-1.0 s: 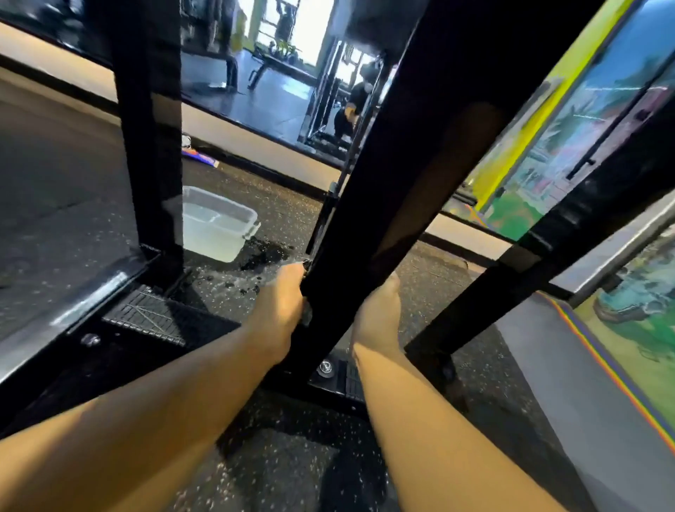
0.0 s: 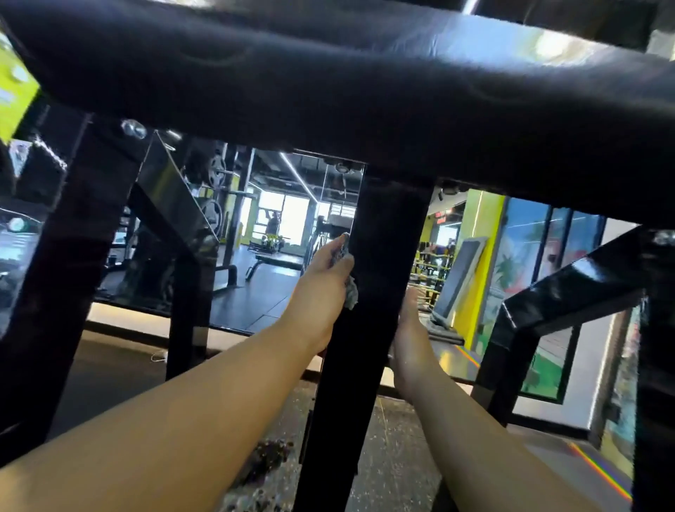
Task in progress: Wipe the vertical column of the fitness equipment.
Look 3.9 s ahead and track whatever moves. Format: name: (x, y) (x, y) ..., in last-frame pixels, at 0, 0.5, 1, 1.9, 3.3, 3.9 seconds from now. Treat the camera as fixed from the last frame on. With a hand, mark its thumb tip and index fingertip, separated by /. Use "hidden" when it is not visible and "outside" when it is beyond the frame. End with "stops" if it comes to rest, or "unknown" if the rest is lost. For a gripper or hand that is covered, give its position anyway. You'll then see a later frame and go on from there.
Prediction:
gray-green cleaning cloth: (347, 277) (331, 281) (326, 328) hidden outside (71, 259)
left hand: (352, 257)/(361, 237) (335, 282)/(343, 259) (329, 308)/(319, 309) unknown
right hand: (411, 278)/(366, 294) (408, 286)/(364, 294) (399, 329)/(383, 328) unknown

